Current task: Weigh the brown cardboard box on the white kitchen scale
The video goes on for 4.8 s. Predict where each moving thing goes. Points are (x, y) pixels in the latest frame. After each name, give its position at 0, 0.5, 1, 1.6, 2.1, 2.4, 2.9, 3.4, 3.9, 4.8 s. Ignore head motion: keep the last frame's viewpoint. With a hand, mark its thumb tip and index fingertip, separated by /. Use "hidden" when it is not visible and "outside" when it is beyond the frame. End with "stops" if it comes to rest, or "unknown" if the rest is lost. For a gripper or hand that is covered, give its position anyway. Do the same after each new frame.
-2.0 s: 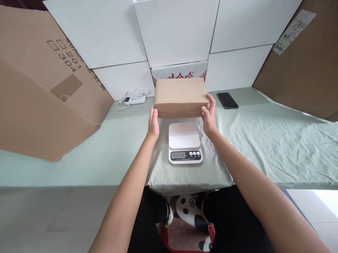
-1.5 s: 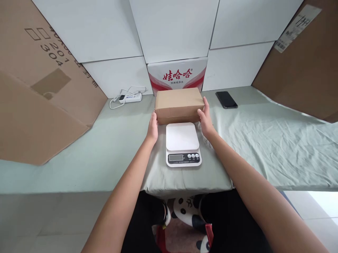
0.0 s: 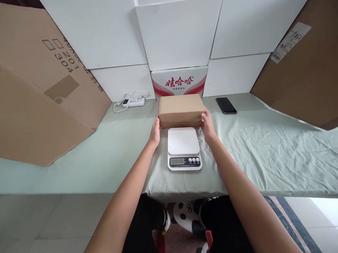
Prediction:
brown cardboard box: (182, 110) (181, 110) (181, 111) (185, 105) (191, 120) (190, 125) stops
left hand: (157, 115)/(163, 112) (157, 116)/(163, 113) (157, 116)/(163, 112) (155, 115)/(162, 108) (153, 142)/(160, 126) (154, 144)/(161, 129) (154, 144)/(159, 130) (156, 144)/(159, 130) (155, 144)/(159, 131) (142, 141)/(147, 127)

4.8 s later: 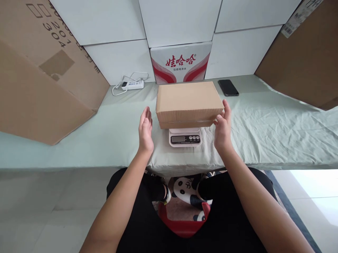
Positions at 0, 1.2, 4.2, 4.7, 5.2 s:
brown cardboard box: (189, 105) (189, 105) (183, 91) stops
left hand: (145, 116)/(149, 105) (150, 117)/(154, 106) (159, 95)/(164, 93) (160, 97)/(162, 94) (161, 97)/(163, 92)
right hand: (216, 116)/(222, 100) (217, 116)/(222, 100) (200, 92)/(201, 85) (200, 94)/(205, 85) (200, 94)/(200, 83)

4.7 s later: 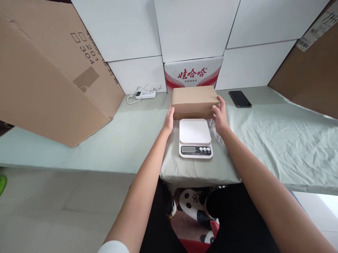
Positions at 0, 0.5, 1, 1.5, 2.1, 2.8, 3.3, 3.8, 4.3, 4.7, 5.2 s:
brown cardboard box: (195, 102) (193, 101) (203, 108) (202, 116) stops
left hand: (171, 107)/(173, 104) (172, 108)/(174, 103) (178, 122)/(179, 113) (176, 124)/(176, 123) (166, 121)/(172, 123) (166, 119)/(172, 121) (158, 117)/(165, 116) (163, 118)/(175, 120) (164, 119)/(174, 120) (154, 116)/(163, 116) (153, 117)/(163, 116)
right hand: (211, 106)/(215, 97) (211, 106)/(211, 95) (224, 122)/(235, 101) (225, 129)/(232, 114) (223, 132)/(230, 115) (224, 131)/(231, 112) (228, 129)/(237, 110) (225, 129)/(230, 110) (225, 130)/(230, 110) (231, 127)/(239, 109) (232, 127)/(239, 109)

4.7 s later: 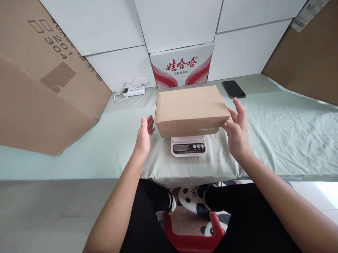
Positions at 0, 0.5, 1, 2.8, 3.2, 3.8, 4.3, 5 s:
brown cardboard box: (191, 111) (191, 111) (191, 111) (191, 111) (191, 111) (190, 110) (187, 85) (186, 96)
left hand: (140, 115)/(153, 113) (139, 115)/(152, 113) (140, 114)/(154, 113) (142, 115)/(157, 117) (144, 115)/(160, 117) (145, 115)/(162, 114) (150, 102)/(161, 95) (157, 101)/(168, 100)

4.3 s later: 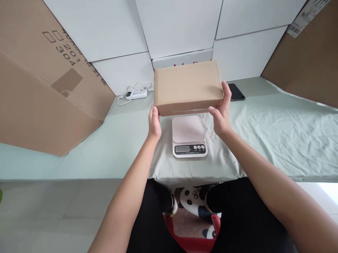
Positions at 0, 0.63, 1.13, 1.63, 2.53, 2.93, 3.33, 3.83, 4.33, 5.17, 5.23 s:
brown cardboard box: (188, 89) (187, 99) (187, 100) (187, 99) (191, 111) (193, 115) stops
left hand: (153, 105)/(163, 98) (159, 104)/(169, 103) (158, 103)/(166, 101) (161, 105)/(167, 103) (156, 137)/(160, 119) (159, 136)/(163, 121) stops
right hand: (208, 109)/(219, 82) (202, 102)/(205, 92) (203, 101)/(210, 88) (201, 107)/(207, 92) (212, 132)/(228, 107) (213, 132)/(225, 108) stops

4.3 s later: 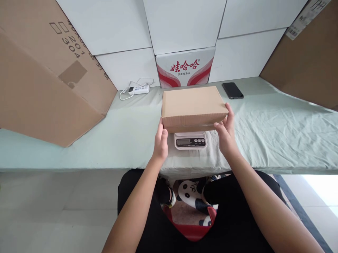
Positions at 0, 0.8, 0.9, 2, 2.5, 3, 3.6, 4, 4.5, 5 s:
brown cardboard box: (193, 109) (194, 109) (194, 109) (193, 108) (193, 108) (193, 108) (196, 102) (192, 82) (188, 95) (189, 95)
left hand: (164, 127)/(165, 113) (165, 126)/(166, 112) (165, 126)/(166, 112) (159, 126)/(160, 113) (160, 126)/(161, 113) (161, 126)/(163, 113) (159, 121)/(165, 106) (156, 89)/(165, 81) (160, 99)/(167, 97) (157, 99)/(162, 97)
right hand: (212, 122)/(224, 102) (213, 123)/(224, 102) (213, 123)/(224, 102) (219, 121)/(229, 102) (218, 121)/(227, 103) (218, 121)/(226, 103) (219, 119)/(230, 96) (213, 87)/(219, 70) (204, 101)/(209, 88) (207, 100)/(214, 86)

